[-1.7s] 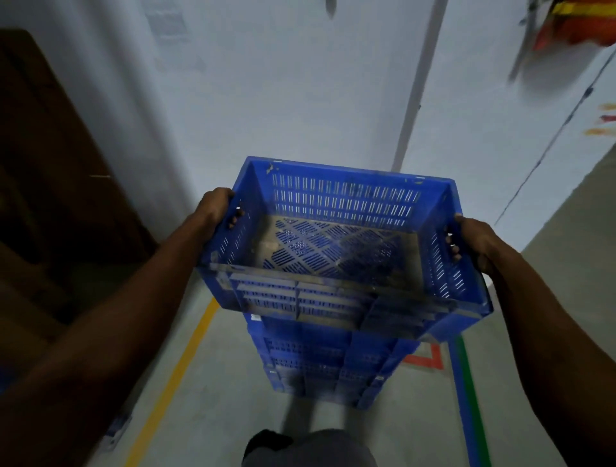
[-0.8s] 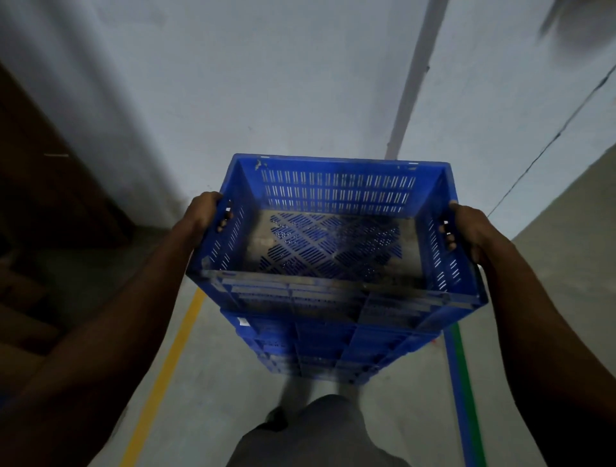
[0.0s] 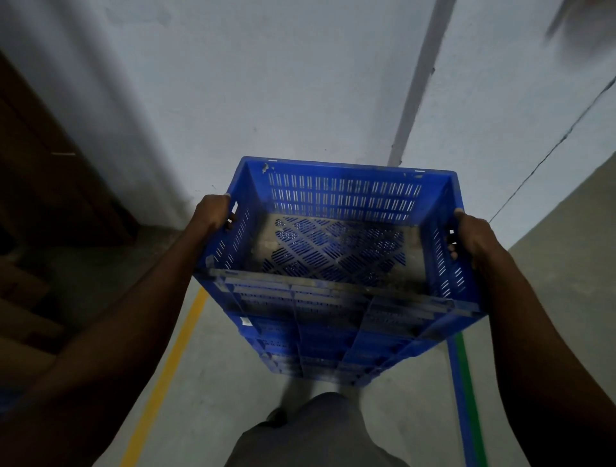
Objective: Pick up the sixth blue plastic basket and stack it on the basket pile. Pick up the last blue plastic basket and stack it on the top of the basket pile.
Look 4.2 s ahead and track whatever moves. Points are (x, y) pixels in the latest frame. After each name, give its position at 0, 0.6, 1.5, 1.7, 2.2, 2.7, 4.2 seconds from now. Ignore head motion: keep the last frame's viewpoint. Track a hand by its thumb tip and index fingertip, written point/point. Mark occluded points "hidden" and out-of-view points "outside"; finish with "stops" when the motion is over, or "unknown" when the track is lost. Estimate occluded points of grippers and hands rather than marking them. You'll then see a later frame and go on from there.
left hand: (228, 196)/(233, 210) (211, 214)/(213, 214) unknown
right hand: (459, 209)/(445, 229) (404, 196)/(407, 193) outside unknown

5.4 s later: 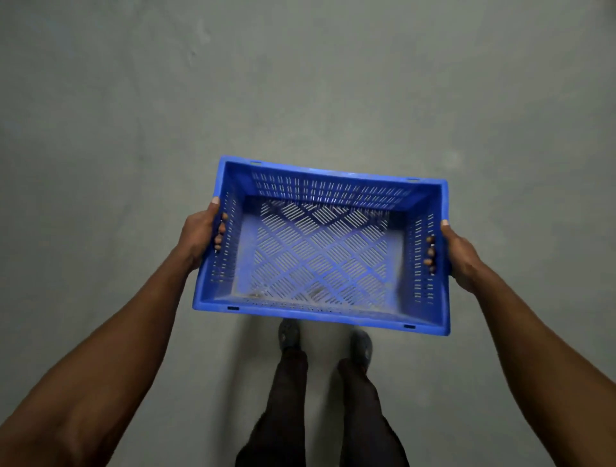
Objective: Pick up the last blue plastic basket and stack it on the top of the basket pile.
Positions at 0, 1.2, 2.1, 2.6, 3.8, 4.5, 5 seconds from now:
blue plastic basket: (324, 246) outside outside hidden hidden hidden hidden
left hand: (220, 196)/(227, 219) outside unknown
right hand: (444, 220)/(432, 244) outside unknown

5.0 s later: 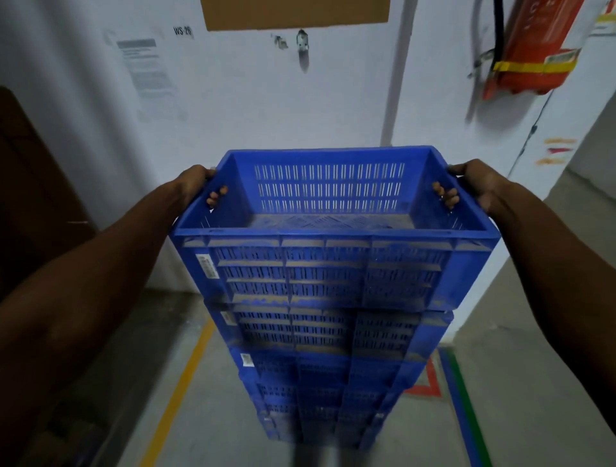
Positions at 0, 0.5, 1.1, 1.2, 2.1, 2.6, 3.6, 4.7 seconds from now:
left hand: (214, 174)/(224, 187) (213, 168)/(225, 185) (220, 181)/(219, 195) (218, 185)/(216, 197) (210, 215)/(213, 203) (209, 209)/(213, 197) (207, 204)/(212, 197) (206, 204)/(208, 189)
right hand: (445, 172)/(431, 186) (444, 173)/(430, 185) (456, 190)/(447, 205) (459, 191)/(462, 191) (484, 233)/(479, 205) (469, 222)/(456, 199) (462, 224)/(457, 198) (471, 228)/(463, 199)

